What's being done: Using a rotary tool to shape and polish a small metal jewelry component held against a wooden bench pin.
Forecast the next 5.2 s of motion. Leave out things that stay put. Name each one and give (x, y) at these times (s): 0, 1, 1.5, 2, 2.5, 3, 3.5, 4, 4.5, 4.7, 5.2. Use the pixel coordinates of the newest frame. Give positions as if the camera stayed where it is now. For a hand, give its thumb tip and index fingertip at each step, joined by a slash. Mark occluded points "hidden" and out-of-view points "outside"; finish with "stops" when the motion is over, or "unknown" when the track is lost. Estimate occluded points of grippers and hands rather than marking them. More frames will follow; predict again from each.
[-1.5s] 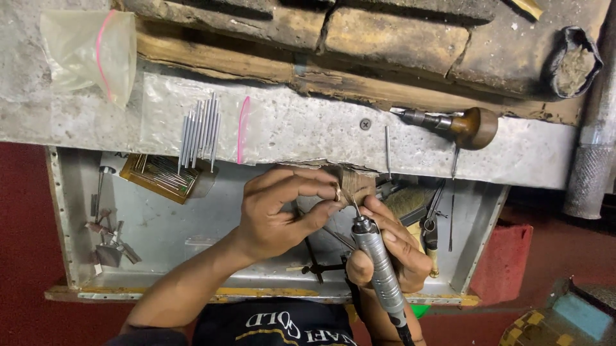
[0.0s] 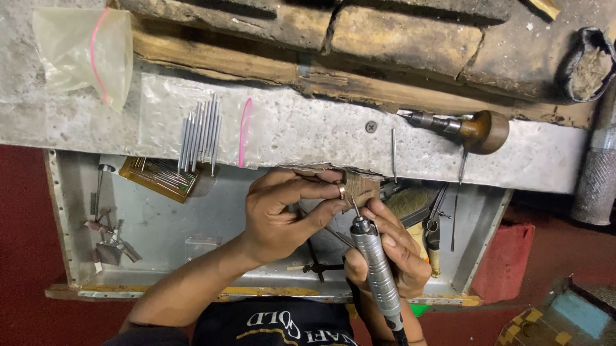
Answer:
small gold ring: (342, 191) (334, 191) (343, 192) (344, 191) (344, 190) (343, 198) (346, 204) (343, 192) stops
left hand: (342, 203)/(338, 188) (345, 207)/(330, 194) (345, 206)/(340, 191) (346, 203)/(340, 192) (342, 205)/(340, 191) (343, 213)/(340, 199) (342, 210)/(345, 202) (336, 201)/(338, 187) stops
right hand: (351, 259)/(388, 240) (356, 262)/(392, 237) (350, 253)/(389, 232) (351, 258)/(391, 240) (350, 256)/(388, 238) (359, 263)/(396, 241) (367, 259)/(390, 242) (349, 257)/(393, 240) (349, 257)/(386, 235) (351, 250)/(387, 235) (352, 256)/(387, 237)

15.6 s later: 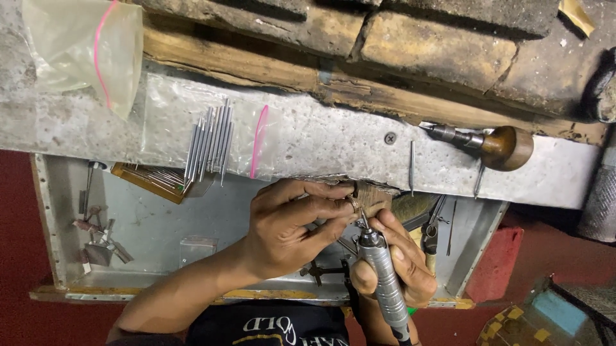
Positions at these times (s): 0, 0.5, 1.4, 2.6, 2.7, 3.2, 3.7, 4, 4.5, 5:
silver rotary tool handpiece: (385, 277) (385, 276) (383, 276) (383, 276) (383, 276) (385, 277) (397, 276) (400, 283) (387, 283) (385, 280)
left hand: (348, 216)/(350, 207) (348, 215)/(348, 207) (349, 217)/(347, 208) (350, 216)/(346, 208) (349, 216)/(346, 209) (348, 219)/(347, 206) (336, 208)/(347, 195) (341, 215)/(345, 190) (353, 217)/(349, 202) (351, 217)/(348, 203)
right hand: (359, 269)/(394, 249) (357, 268)/(393, 247) (357, 270)/(392, 249) (355, 270)/(394, 250) (357, 271)/(390, 249) (360, 253)/(390, 236) (378, 265)/(387, 229) (382, 286)/(407, 254) (362, 281)/(396, 257) (362, 276)/(395, 255)

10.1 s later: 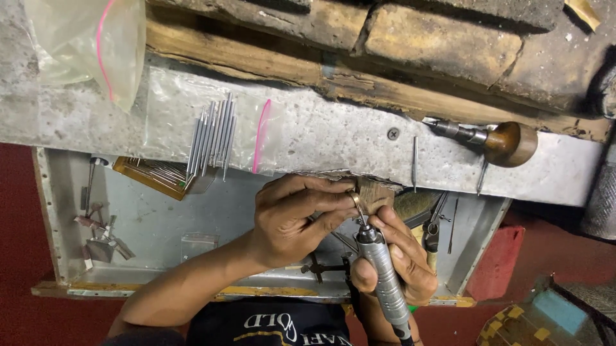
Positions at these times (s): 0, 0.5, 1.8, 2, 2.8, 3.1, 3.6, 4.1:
silver rotary tool handpiece: (384, 274) (405, 279) (394, 283) (395, 285) (395, 284) (402, 286) (396, 283) (402, 286)
small gold ring: (355, 198) (353, 208) (358, 209) (359, 210) (357, 208) (353, 206) (354, 207) (349, 214)
left hand: (350, 212)/(350, 198) (355, 220)/(342, 188) (354, 216)/(351, 208) (353, 215)/(352, 208) (351, 213)/(351, 207) (348, 204)/(349, 192) (349, 205)/(350, 196) (358, 223)/(341, 201)
right hand: (358, 263)/(388, 244) (390, 281)/(417, 257) (377, 277)/(405, 259) (378, 277)/(405, 261) (378, 278)/(404, 260) (383, 283)/(413, 258) (378, 279)/(410, 257) (386, 284)/(417, 260)

